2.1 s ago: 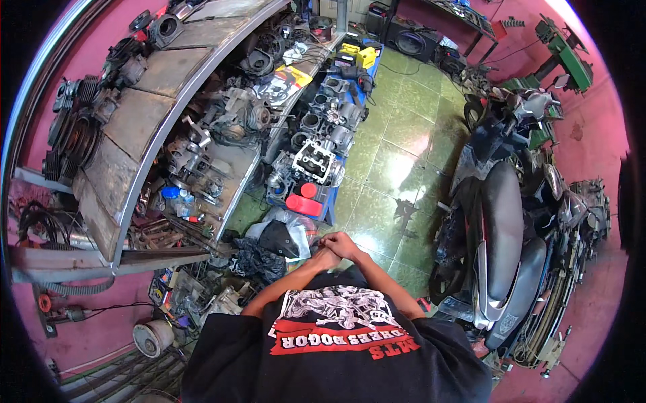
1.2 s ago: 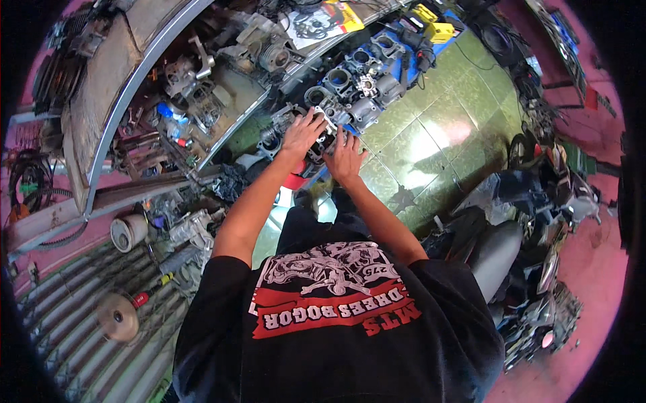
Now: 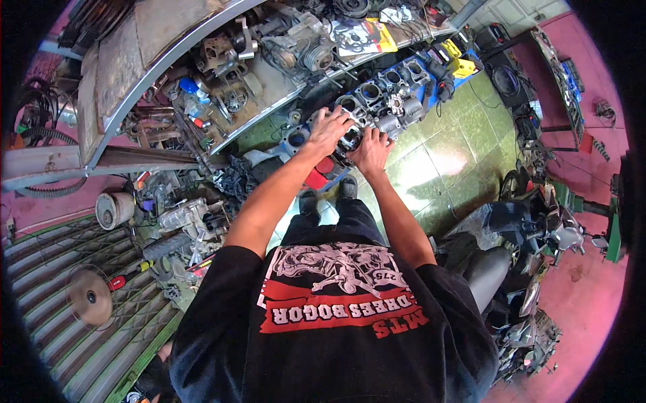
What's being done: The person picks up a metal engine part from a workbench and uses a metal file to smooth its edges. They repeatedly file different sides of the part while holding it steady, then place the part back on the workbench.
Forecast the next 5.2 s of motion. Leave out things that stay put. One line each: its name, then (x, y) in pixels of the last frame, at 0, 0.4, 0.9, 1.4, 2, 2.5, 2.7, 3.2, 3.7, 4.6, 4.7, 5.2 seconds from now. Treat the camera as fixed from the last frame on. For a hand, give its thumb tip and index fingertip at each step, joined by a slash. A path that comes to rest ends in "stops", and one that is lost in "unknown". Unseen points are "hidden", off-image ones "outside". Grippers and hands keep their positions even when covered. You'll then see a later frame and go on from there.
silver metal cylinder head: (343, 137) (347, 141) (328, 119) (282, 81) outside (153, 0) (155, 3) (150, 4) stops
left hand: (334, 133)/(353, 121) (333, 140)/(350, 123) (316, 138)/(323, 109) (279, 113)/(275, 77) (174, 30)/outside (162, 31)/(145, 4) (157, 36)/(146, 9) (164, 27)/(145, 8) (192, 26)/(177, 17) (399, 132)/(403, 124) (405, 129)/(410, 123) (419, 117)/(419, 112)
right hand: (350, 154)/(366, 130) (354, 157)/(365, 130) (341, 138)/(340, 108) (312, 106)/(295, 69) (216, 5)/outside (191, 7)/outside (191, 3)/outside (190, 11)/outside (213, 15)/outside (404, 132)/(406, 125) (411, 130)/(412, 122) (418, 129)/(421, 117)

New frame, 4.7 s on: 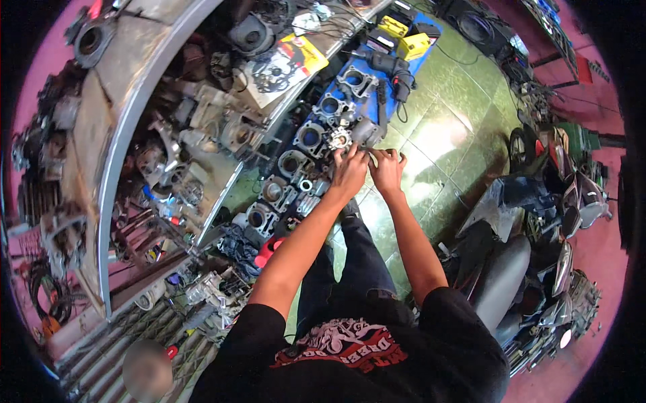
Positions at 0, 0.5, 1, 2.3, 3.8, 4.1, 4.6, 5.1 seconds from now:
silver metal cylinder head: (65, 240) (65, 240) (65, 240) (65, 240) (65, 240) (65, 240) (65, 240) (61, 223)
long gray wire brush (file-like tool): (382, 104) (382, 104) (382, 107) (388, 105) (395, 114) (363, 129) (126, 205) (72, 234)
left hand: (362, 166)/(366, 154) (382, 132)/(381, 124) (384, 134)/(380, 126) (394, 133)/(396, 127) (406, 169)/(404, 150) (356, 182)/(351, 160) (90, 245)/(64, 259) (77, 226)/(50, 236)
right hand: (370, 161)/(370, 150) (386, 144)/(386, 128) (387, 147)/(384, 133) (398, 137)/(404, 128) (407, 134)/(405, 140) (382, 149)/(373, 148) (173, 235)/(164, 189) (109, 250)/(80, 245)

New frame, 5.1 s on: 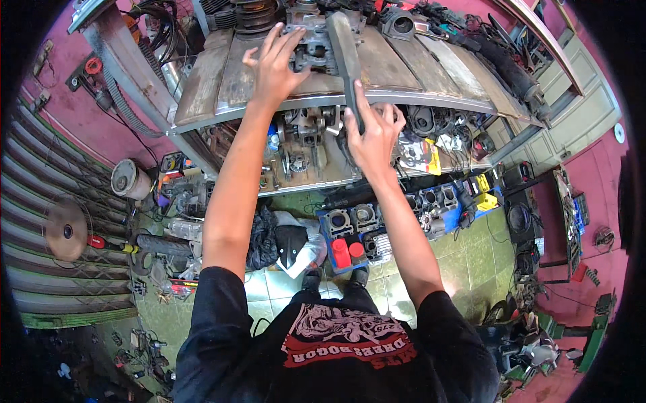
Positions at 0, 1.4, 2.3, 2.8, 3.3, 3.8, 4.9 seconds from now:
silver metal cylinder head: (315, 46) (319, 38) (321, 38) (341, 41) (378, 49) stops
long gray wire brush (file-like tool): (348, 69) (322, 47) (335, 46) (360, 62) (400, 67) (381, 62) (371, 71)
left hand: (309, 65)/(306, 32) (307, 54)/(304, 13) (309, 52)/(309, 10) (329, 52)/(337, 17) (361, 64)/(375, 27) (356, 68)/(364, 29) (356, 65)/(361, 25)
right hand: (348, 112)/(357, 82) (317, 92)/(327, 57) (325, 89)/(338, 57) (351, 103)/(365, 72) (384, 107)/(403, 78) (368, 103)/(385, 73) (362, 112)/(373, 82)

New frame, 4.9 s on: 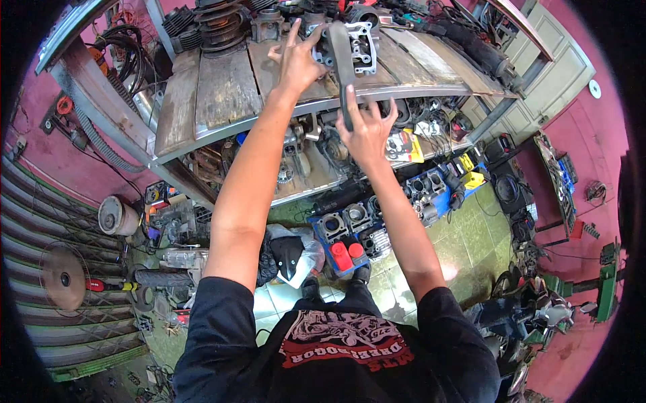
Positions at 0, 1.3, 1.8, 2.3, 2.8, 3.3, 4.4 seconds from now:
long gray wire brush (file-like tool): (344, 73) (354, 64) (356, 61) (356, 65) (354, 92) (349, 84) (378, 73)
right hand: (341, 115)/(348, 84) (347, 110)/(357, 80) (350, 108)/(360, 77) (350, 108)/(360, 77) (354, 132)/(361, 105) (349, 122)/(357, 94) (362, 107)/(383, 81)

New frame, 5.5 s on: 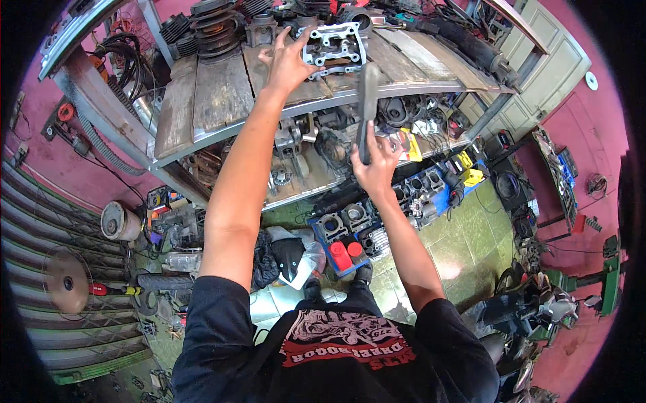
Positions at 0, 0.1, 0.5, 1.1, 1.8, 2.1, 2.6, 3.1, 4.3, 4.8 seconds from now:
silver metal cylinder head: (334, 49) (333, 48) (334, 51) (334, 56) (334, 58) (334, 58) (333, 55) (326, 53) (329, 62) (329, 63)
long gray wire brush (file-like tool): (367, 111) (350, 112) (352, 113) (353, 83) (352, 90) (352, 92) (349, 94) (349, 77) (334, 91) (331, 83)
left hand: (324, 69)/(315, 28) (323, 67)/(316, 27) (320, 67)/(315, 28) (326, 62)/(320, 35) (328, 63)/(310, 36) (325, 64)/(308, 40) (318, 59)/(306, 35) (317, 70)/(302, 44) (321, 89)/(300, 48) (319, 88)/(299, 47)
right hand: (352, 147)/(367, 120) (347, 147)/(355, 119) (345, 149)/(355, 119) (345, 126)/(356, 94) (345, 132)/(356, 101) (346, 135)/(356, 104) (346, 134)/(354, 103) (340, 119)/(353, 87) (332, 134)/(338, 99) (329, 126)/(334, 91)

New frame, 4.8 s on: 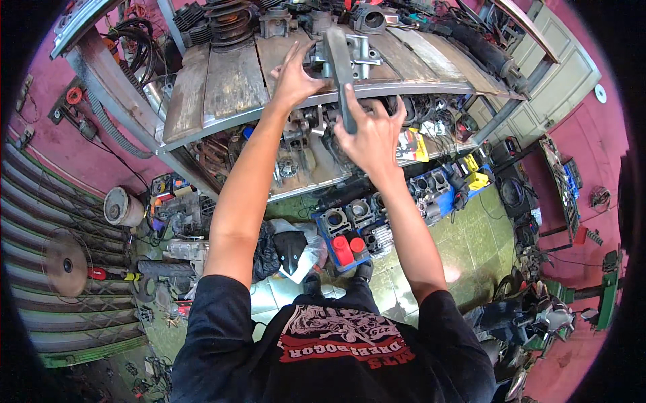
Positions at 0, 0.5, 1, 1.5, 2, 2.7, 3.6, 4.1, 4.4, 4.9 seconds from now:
long gray wire brush (file-like tool): (342, 77) (333, 64) (339, 68) (343, 75) (348, 79) (349, 82) (367, 72) (368, 64) (357, 91) (380, 78)
right hand: (338, 119)/(345, 85) (334, 109)/(338, 74) (337, 115)/(344, 79) (337, 122)/(346, 89) (339, 125)/(350, 92) (341, 126)/(353, 92) (354, 117)/(368, 84) (354, 107)/(369, 75) (351, 130)/(364, 98) (364, 116)/(385, 88)

